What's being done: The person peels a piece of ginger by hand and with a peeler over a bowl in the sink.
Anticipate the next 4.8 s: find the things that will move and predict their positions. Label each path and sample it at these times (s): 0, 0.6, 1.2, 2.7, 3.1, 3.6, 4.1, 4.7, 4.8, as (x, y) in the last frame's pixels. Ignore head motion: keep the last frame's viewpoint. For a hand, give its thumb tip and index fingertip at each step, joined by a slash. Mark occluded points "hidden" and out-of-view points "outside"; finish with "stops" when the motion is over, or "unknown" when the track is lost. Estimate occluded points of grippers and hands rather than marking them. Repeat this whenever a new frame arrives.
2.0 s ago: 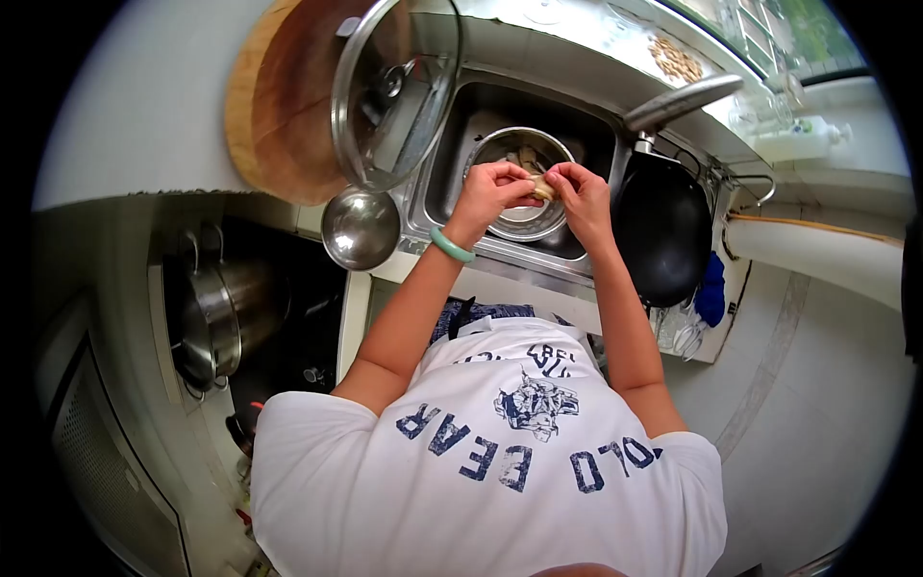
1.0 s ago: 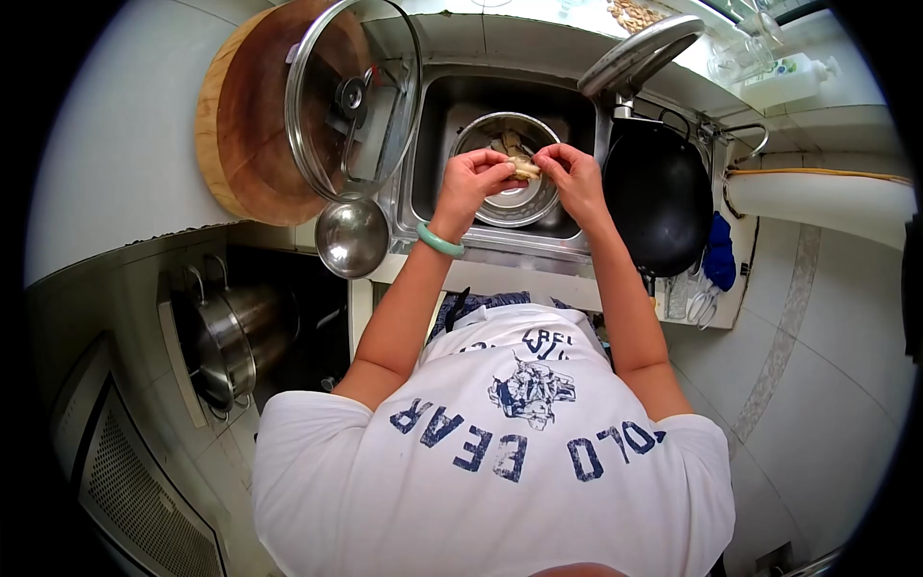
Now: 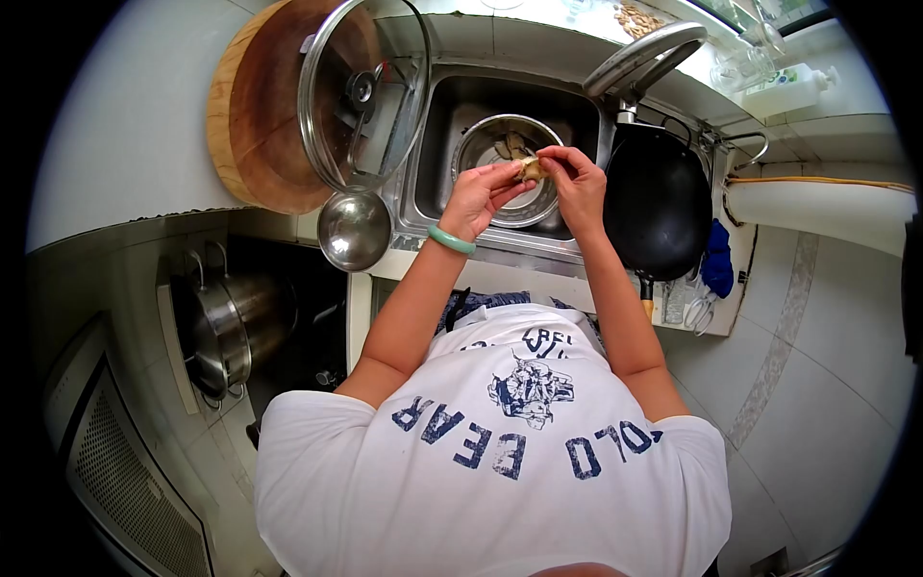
left hand: (512, 165)/(523, 166) (521, 170)/(523, 166) (523, 174)/(525, 168) (522, 180)/(524, 173) stops
right hand: (543, 162)/(543, 155) (536, 169)/(533, 168) (537, 169)/(534, 170) (536, 184)/(534, 180) stops

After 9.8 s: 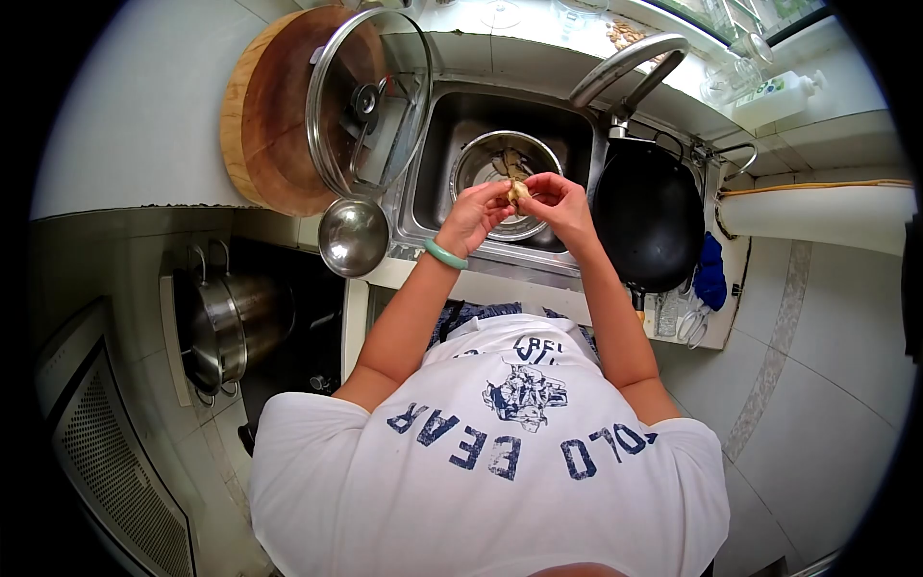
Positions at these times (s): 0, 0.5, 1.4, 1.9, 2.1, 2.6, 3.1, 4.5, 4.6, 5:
left hand: (505, 183)/(510, 189) (517, 184)/(512, 186) (517, 186)/(512, 181) (520, 189)/(516, 184) (519, 186)/(515, 181) (508, 178)/(513, 179) (510, 175)/(517, 180) (526, 203)/(525, 195) stops
right hand: (523, 200)/(524, 186) (526, 196)/(527, 191) (526, 194)/(525, 190) (529, 192)/(528, 190) (528, 195)/(527, 191) (526, 194)/(525, 181) (532, 183)/(532, 173) (535, 200)/(531, 199) stops

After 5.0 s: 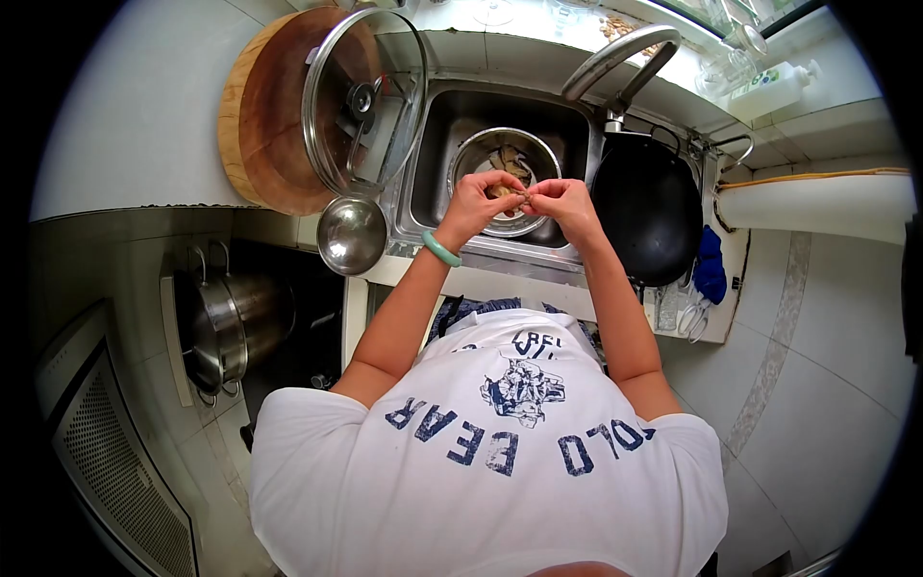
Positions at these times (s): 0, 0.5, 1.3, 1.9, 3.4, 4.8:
piece of ginger: (506, 195) (505, 192) hidden hidden (494, 177) (497, 186)
left hand: (522, 199)/(522, 192) (520, 195)/(521, 187) (522, 183)/(522, 178) (522, 137)/(525, 133) (485, 161)/(497, 160) (489, 180)/(489, 174)
right hand: (530, 198)/(527, 197) (528, 190)/(524, 190) (547, 174)/(537, 172) (649, 137)/(648, 137) (498, 155)/(502, 152) (504, 173)/(498, 179)

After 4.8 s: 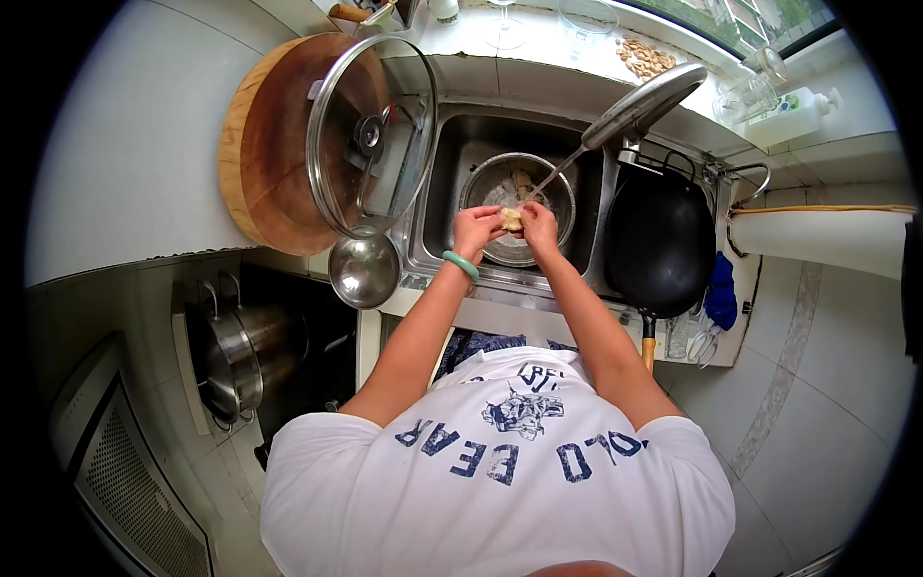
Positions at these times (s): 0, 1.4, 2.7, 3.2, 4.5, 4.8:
stove control knob: hidden hidden (313, 448) (326, 437) (334, 436) (334, 436)
left hand: (503, 215)/(503, 208) (499, 216)/(498, 210) (386, 314)/(385, 306) (322, 426)/(332, 440) (466, 265)/(466, 261) (526, 211)/(517, 216)

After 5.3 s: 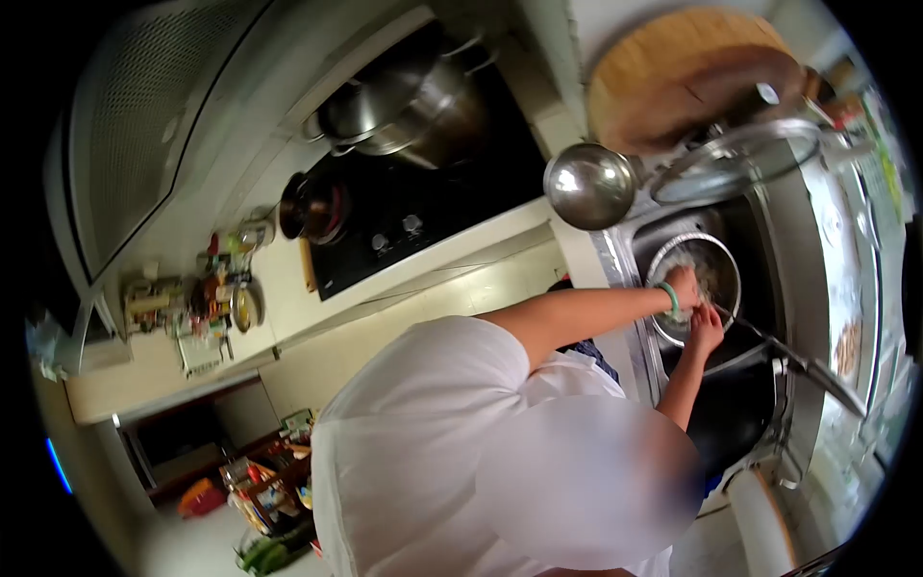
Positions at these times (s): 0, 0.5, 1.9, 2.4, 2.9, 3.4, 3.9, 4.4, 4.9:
piece of ginger: (704, 302) (702, 301) (684, 299) (695, 304) (699, 297) (718, 308) (737, 321) (747, 336) (743, 333)
left hand: (696, 303)/(689, 300) (701, 286)/(710, 279) (690, 299)/(693, 292) (699, 305)/(704, 296) (701, 306)/(704, 297) (724, 316)/(728, 309) (736, 325)/(742, 320) (752, 335)/(756, 331) (748, 330)/(751, 327)
right hand: (703, 303)/(704, 302) (712, 308)/(710, 305) (765, 370)/(774, 366) (776, 396)/(774, 398) (726, 334)/(729, 334) (726, 308)/(723, 304) (770, 371)/(782, 370) (773, 394)/(771, 394) (772, 394)/(769, 395)

